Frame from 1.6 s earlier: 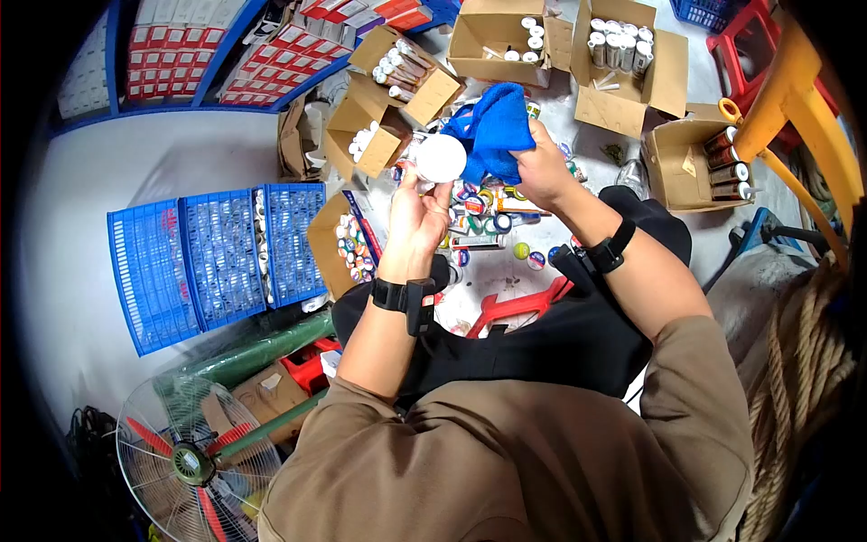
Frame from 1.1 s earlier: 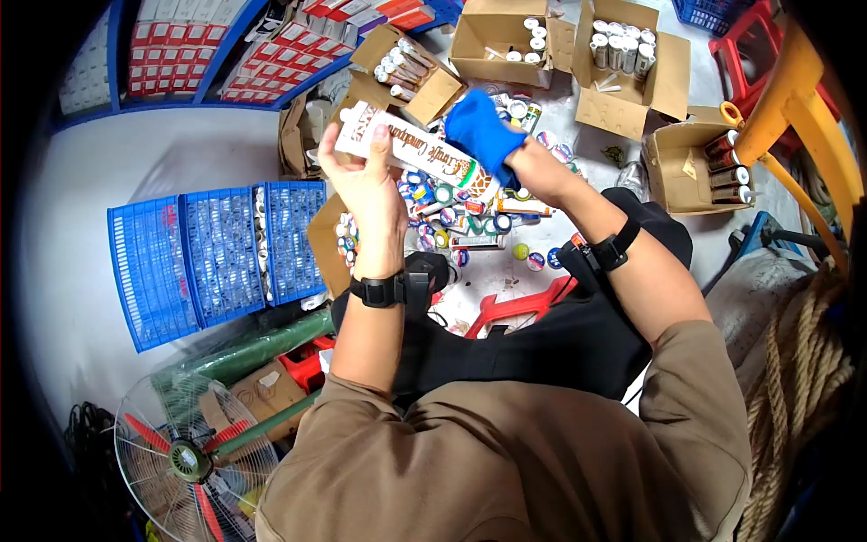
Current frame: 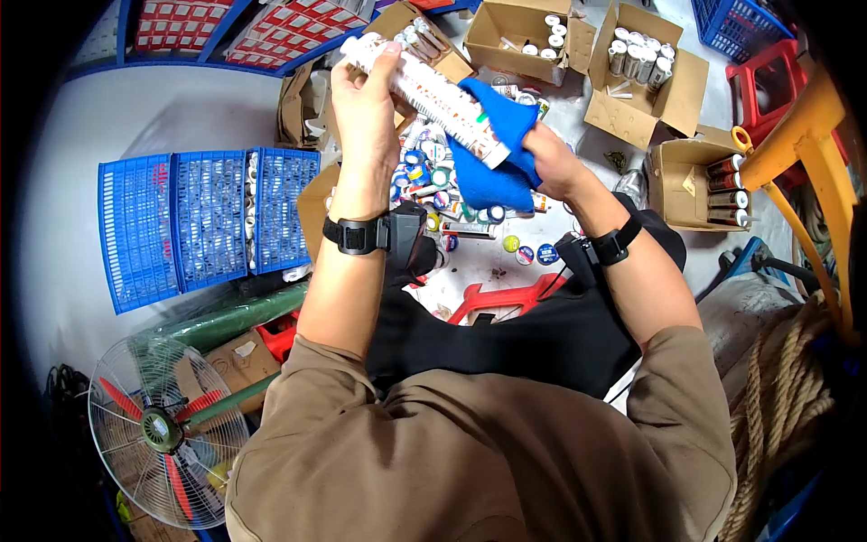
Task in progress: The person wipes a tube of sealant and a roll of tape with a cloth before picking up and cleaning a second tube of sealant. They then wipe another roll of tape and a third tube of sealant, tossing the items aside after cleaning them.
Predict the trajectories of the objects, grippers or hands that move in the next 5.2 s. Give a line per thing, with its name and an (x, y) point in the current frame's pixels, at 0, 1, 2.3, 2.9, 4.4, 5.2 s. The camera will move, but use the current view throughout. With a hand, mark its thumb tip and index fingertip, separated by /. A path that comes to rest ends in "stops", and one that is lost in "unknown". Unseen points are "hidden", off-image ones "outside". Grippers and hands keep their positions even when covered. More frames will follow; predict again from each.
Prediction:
blue cloth: (499, 146) (516, 134) (623, 138) (625, 138) (636, 88) (551, 76)
white sealant tube with giraffe pattern: (431, 100) (449, 77) (655, 75) (653, 100) (645, 97) (645, 97)
left hand: (388, 44)/(373, 45) (405, 41)/(379, 20) (652, 80)/(648, 60) (649, 102)/(647, 83) (564, 210)/(570, 202) (537, 100)/(544, 92)
right hand: (500, 124)/(473, 109) (515, 103)/(501, 114) (611, 146)/(610, 132) (615, 152)/(614, 134) (654, 73)/(641, 82) (547, 89)/(551, 77)

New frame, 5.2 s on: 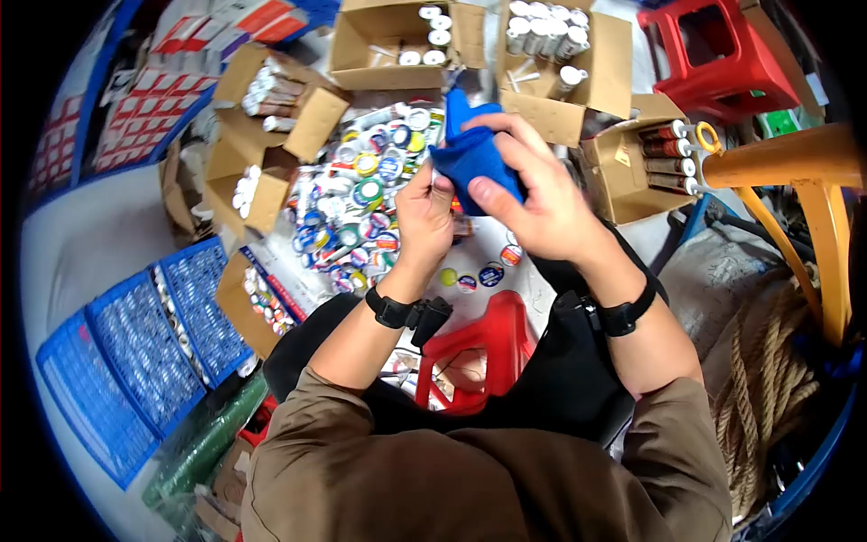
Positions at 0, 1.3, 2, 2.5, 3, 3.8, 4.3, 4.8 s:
blue cloth: (475, 156) (298, 509) (271, 457) (271, 488) (236, 510) (264, 502) (289, 480) (260, 496)
tape roll with red-orange label: (457, 205) (293, 531) (214, 391) hidden hidden hidden hidden hidden
left hand: (451, 172)/(454, 145) outside/(237, 537) (203, 395)/(213, 378) (243, 476)/(232, 474) (205, 486)/(202, 484) (236, 515)/(203, 471) (234, 454)/(263, 422) (263, 510)/(246, 468)
right hand: (476, 187)/(474, 153) (270, 493)/(242, 468) (246, 459)/(238, 441) (267, 487)/(253, 470) outside (332, 527)/(295, 484) (269, 505)/(256, 483) (227, 496)/(216, 488)

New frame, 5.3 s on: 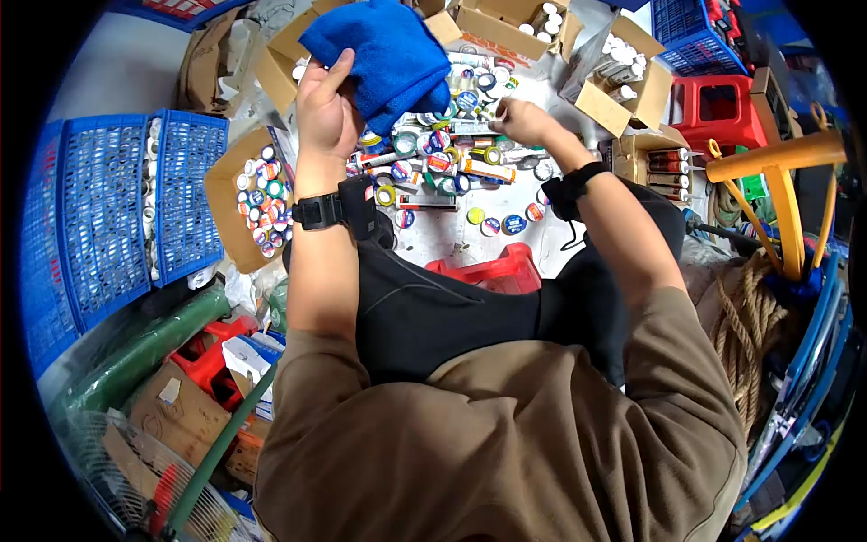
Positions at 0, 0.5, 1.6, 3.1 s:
blue cloth: (383, 60) (403, 87) (413, 43) (394, 131)
dark tape roll with grey-white top: (545, 171) (557, 170) hidden (185, 190)
left hand: (348, 49)/(358, 30) (375, 70)/(394, 70) (416, 67)/(423, 42) (355, 104)/(377, 93)
right hand: (493, 123)/(504, 113) (546, 175)/(556, 168) (427, 84)/(432, 50) (270, 131)/(251, 88)

